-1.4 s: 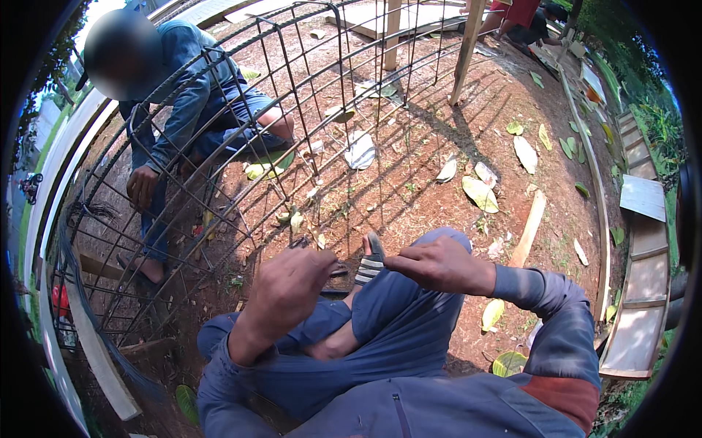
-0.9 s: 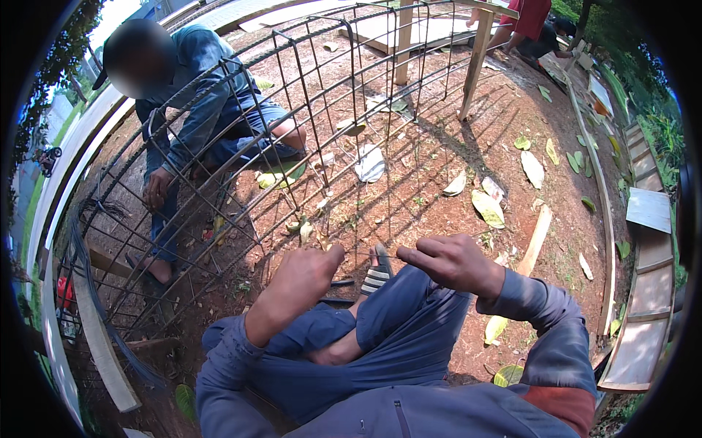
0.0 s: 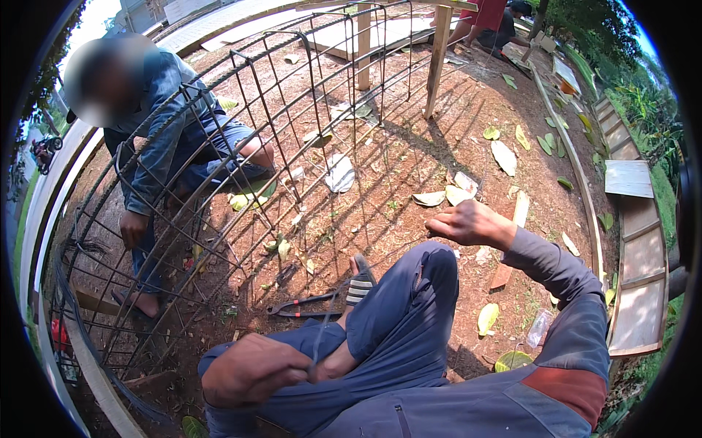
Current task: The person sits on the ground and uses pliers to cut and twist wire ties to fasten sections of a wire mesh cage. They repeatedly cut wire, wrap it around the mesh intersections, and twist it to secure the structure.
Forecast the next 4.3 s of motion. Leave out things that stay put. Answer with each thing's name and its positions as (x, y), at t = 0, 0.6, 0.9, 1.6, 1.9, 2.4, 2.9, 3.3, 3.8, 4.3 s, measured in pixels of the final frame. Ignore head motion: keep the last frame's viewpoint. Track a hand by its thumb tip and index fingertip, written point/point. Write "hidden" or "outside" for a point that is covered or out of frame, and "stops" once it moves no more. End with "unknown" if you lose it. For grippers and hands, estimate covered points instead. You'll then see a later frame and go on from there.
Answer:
thin metal tie wire: (336, 293) (344, 206) (398, 195) (448, 207) (436, 209) (424, 210) (406, 194) (442, 237) (386, 207) (428, 202)
left hand: (308, 363)/(311, 356) (200, 272)/(210, 282) (199, 271)/(200, 270) (206, 283)/(203, 280) (226, 291)/(222, 287) (260, 311)/(261, 303) (219, 282)/(219, 273) (341, 402)/(324, 395) (183, 269)/(180, 266) (252, 301)/(253, 310)
right hand: (439, 230)/(437, 224) (461, 197)/(455, 182) (526, 172)/(527, 168) (553, 188)/(548, 190) (555, 162)/(552, 162) (550, 148)/(543, 142) (550, 139)/(541, 137) (546, 116)/(537, 121) (495, 133)/(492, 139) (572, 115)/(566, 114)

